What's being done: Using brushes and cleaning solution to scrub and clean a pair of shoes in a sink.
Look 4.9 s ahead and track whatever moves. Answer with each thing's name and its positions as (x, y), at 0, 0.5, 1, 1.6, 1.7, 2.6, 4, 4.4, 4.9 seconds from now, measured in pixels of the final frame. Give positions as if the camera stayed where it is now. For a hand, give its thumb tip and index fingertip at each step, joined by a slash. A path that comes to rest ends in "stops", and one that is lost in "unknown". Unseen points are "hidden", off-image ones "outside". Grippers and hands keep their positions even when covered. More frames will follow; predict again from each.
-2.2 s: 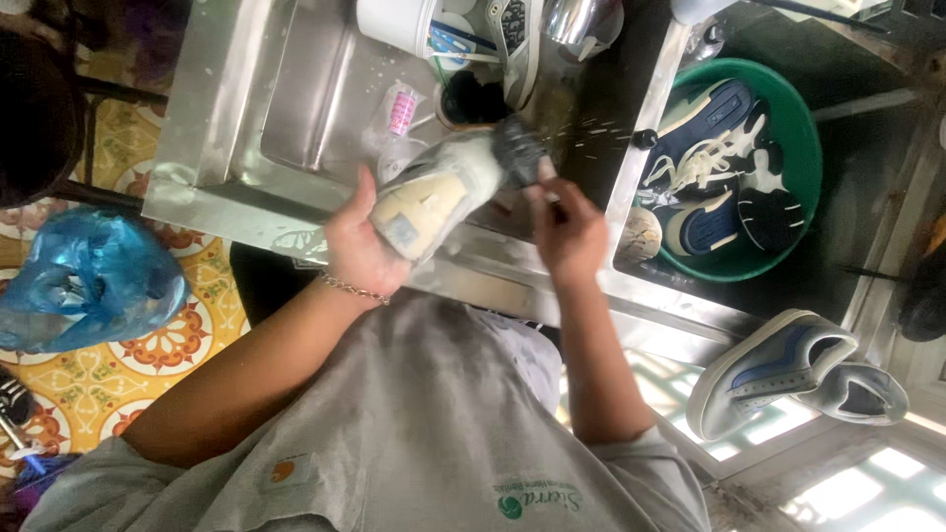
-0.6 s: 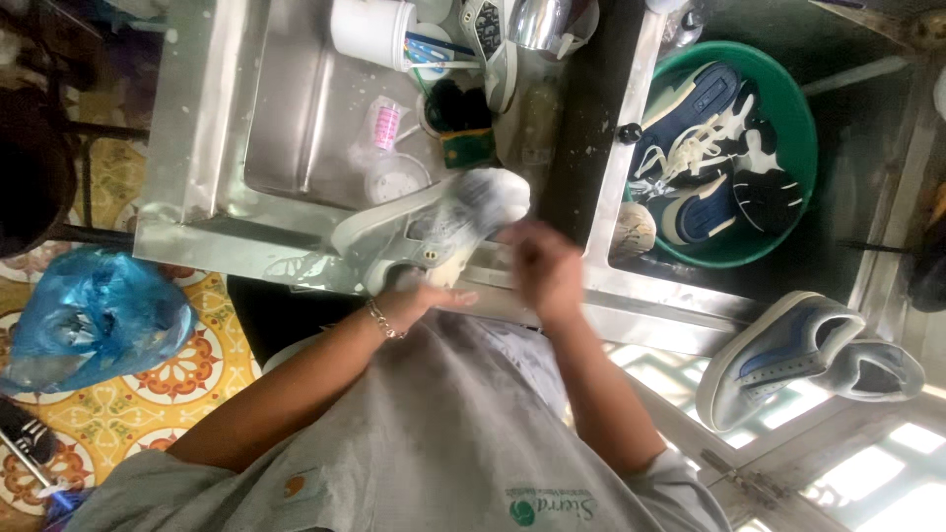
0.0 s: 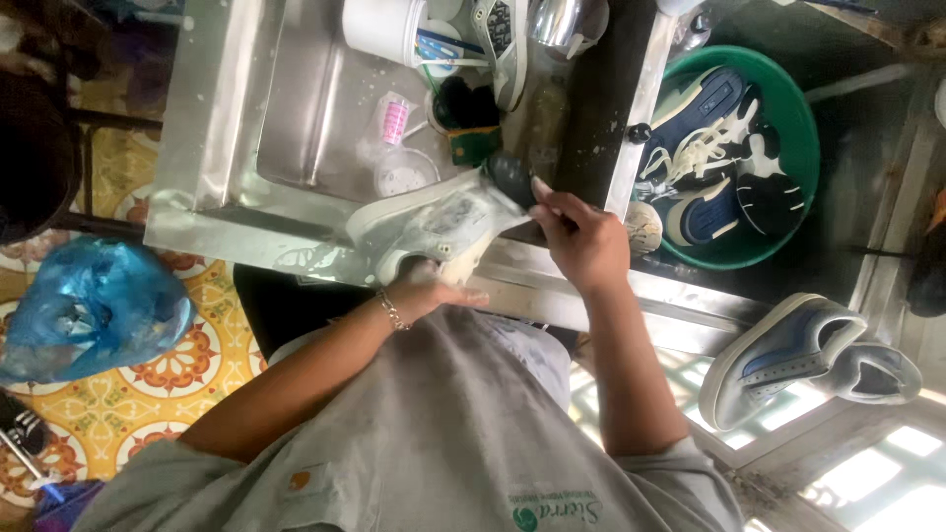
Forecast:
white sneaker with brown sole: (436, 229) (445, 213) (443, 222) (441, 221) (441, 231) (445, 234) (442, 224) (444, 209) (438, 226)
black scrubbing brush: (516, 183) (441, 239) (547, 199) (549, 198) (515, 204) (498, 203) (521, 223) (525, 195) (484, 210)
left hand: (491, 298)/(472, 280) (478, 303)/(466, 283) (496, 296)/(471, 276) (470, 246)/(471, 239) (441, 223)/(456, 223) (396, 213)/(436, 221) (389, 193)/(416, 189) (372, 183)/(414, 182) (336, 172)/(436, 185)
right hand: (531, 224)/(525, 222) (508, 256)/(505, 258) (543, 239)/(542, 239) (550, 240)/(549, 238) (542, 237)/(541, 239) (521, 232)/(524, 231) (529, 248)/(538, 250) (529, 232)/(538, 230) (498, 238)/(505, 242)

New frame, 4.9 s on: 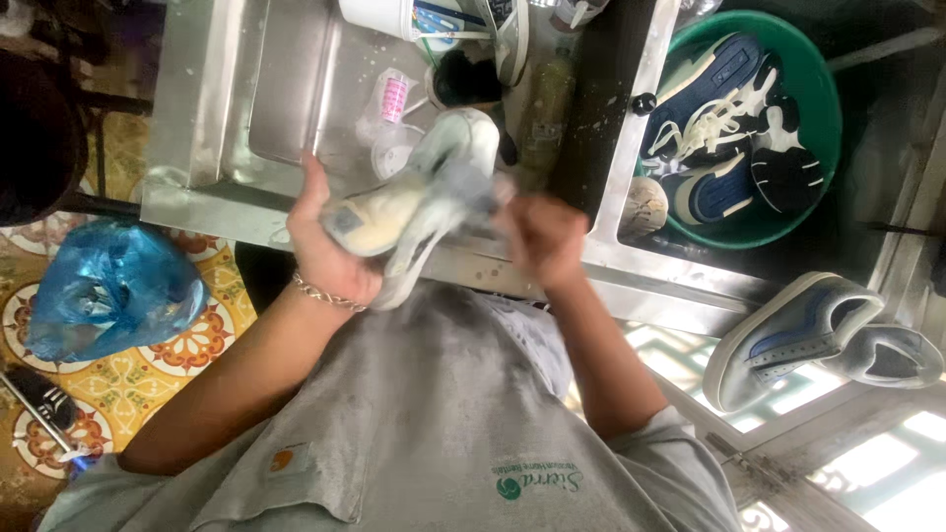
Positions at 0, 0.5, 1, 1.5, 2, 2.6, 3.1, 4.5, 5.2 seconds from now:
white sneaker with brown sole: (421, 204) (401, 193) (393, 187) (399, 184) (397, 181) (400, 185) (398, 189) (419, 199) (415, 155)
black scrubbing brush: (473, 189) (452, 156) (419, 206) (415, 184) (402, 242) (374, 268) (456, 178) (470, 186) (476, 146)
left hand: (313, 149)/(420, 163) (289, 122)/(410, 136) (253, 119)/(368, 112) (258, 111)/(370, 112) (252, 109)/(376, 109) (259, 124)/(407, 126) (264, 140)/(386, 121) (357, 116)/(428, 154) (361, 145)/(416, 143)
right hand: (488, 217)/(496, 222) (484, 182)/(484, 187) (433, 236)/(448, 233) (445, 201)/(444, 205) (433, 266)/(438, 255) (428, 262)/(428, 261) (463, 232)/(485, 238) (434, 265)/(455, 193) (441, 215)/(456, 183)

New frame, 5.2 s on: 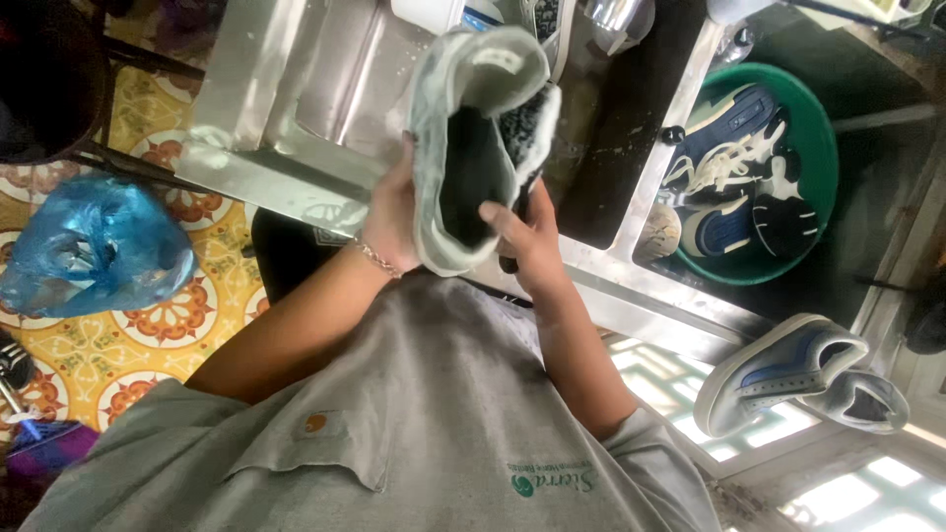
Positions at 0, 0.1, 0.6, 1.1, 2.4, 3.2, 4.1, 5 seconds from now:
white sneaker with brown sole: (470, 148) (456, 115) (407, 57) (402, 43) (495, 99) (489, 93) (496, 109) (500, 95)
black scrubbing brush: (531, 148) (515, 125) (501, 144) (492, 158) (523, 138) (484, 191) (490, 195) (498, 158)
left hand: (422, 130)/(469, 138) (404, 112)/(447, 113) (358, 45)/(400, 45) (363, 33)/(381, 31) (463, 83)/(472, 79) (461, 83)/(472, 105) (464, 80)/(480, 107) (464, 65)/(479, 65)
right hand: (486, 209)/(504, 181) (495, 182)/(504, 176) (454, 169)/(447, 159) (498, 177)/(499, 170) (551, 170)/(552, 164) (500, 211)/(496, 214) (523, 220)/(499, 221) (519, 162)/(516, 163)

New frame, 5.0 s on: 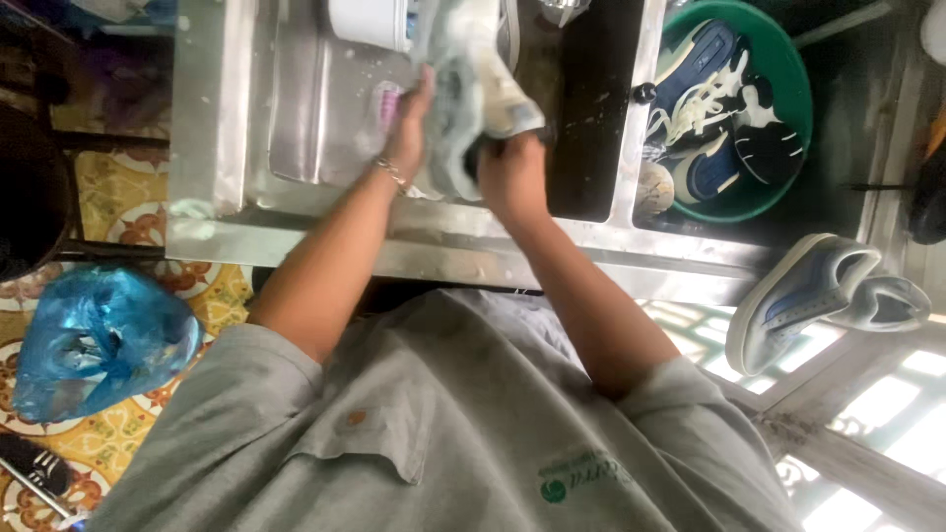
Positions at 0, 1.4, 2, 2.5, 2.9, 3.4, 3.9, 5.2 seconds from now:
white sneaker with brown sole: (466, 92) (429, 85) (420, 90) (446, 94) (453, 94) (450, 94) (437, 90) (429, 50)
black scrubbing brush: (480, 155) (444, 165) (445, 163) (471, 166) (466, 168) (469, 203) (467, 147) (446, 139)
left hand: (424, 70)/(436, 66) (385, 58)/(412, 34) (377, 60)/(420, 57) (408, 74)/(437, 80) (415, 75)/(438, 81) (419, 77)/(416, 113) (407, 80)/(438, 79) (389, 27)/(409, 32)
right hand: (503, 155)/(499, 156) (463, 167)/(465, 183) (469, 179)/(487, 205) (517, 170)/(482, 164) (535, 173)/(517, 166) (489, 225)/(489, 233) (478, 136)/(478, 163) (466, 157)/(490, 180)

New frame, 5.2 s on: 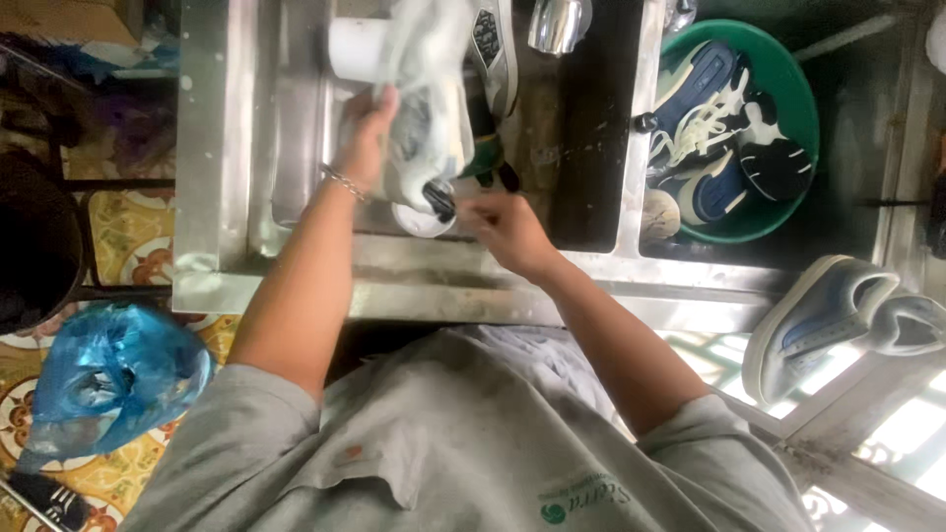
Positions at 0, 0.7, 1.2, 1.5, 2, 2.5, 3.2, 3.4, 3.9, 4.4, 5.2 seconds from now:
white sneaker with brown sole: (426, 103) (402, 54) (402, 60) (413, 70) (469, 170) (486, 168) (510, 149) (515, 145) (520, 125) (525, 130) (536, 130)
black scrubbing brush: (443, 198) (529, 181) stops
left hand: (384, 86)/(405, 86) (355, 50)/(392, 50) (352, 50)/(387, 49) (377, 47)/(426, 46) (448, 133)/(464, 133) (478, 147)/(487, 138) (512, 123)/(507, 126) (501, 110)/(502, 122) (477, 103)/(480, 132) (493, 106)/(486, 138) (506, 105)/(527, 98)
right hand: (465, 207)/(490, 229) outside outside (496, 78)/(481, 67) (539, 118)/(479, 131) (562, 123)/(500, 125) (567, 102)/(521, 95) (574, 86)/(523, 86) (578, 58)/(534, 65) (571, 65)/(537, 57) (589, 74)/(537, 75)

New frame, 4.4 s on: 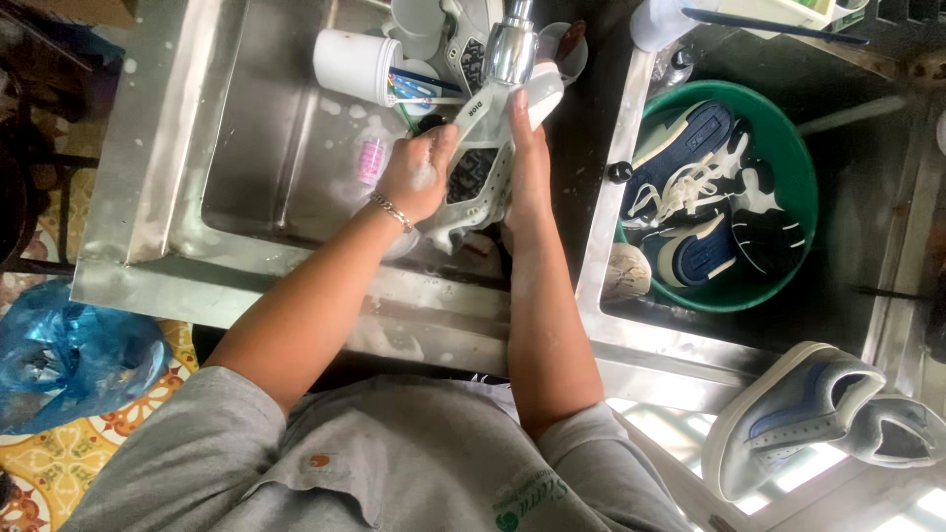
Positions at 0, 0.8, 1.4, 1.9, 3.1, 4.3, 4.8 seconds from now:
white sneaker with brown sole: (482, 160) (488, 161) (466, 152) (459, 168) (506, 120) (469, 111) (452, 132)
clear plastic cup of soap: (396, 239) (396, 239) (396, 239) (366, 225) (324, 184) stops
left hand: (452, 131)/(449, 164) (450, 128)/(487, 127) (433, 130)/(400, 178) (361, 215)/(370, 194) (492, 128)/(470, 117) (412, 77)/(436, 68) (404, 110)/(410, 103)
right hand: (520, 95)/(501, 85) (547, 109)/(496, 104) (515, 102)/(504, 97) (539, 114)/(491, 103) (566, 77)/(536, 101) (467, 147)/(526, 58) (461, 164)/(494, 75)

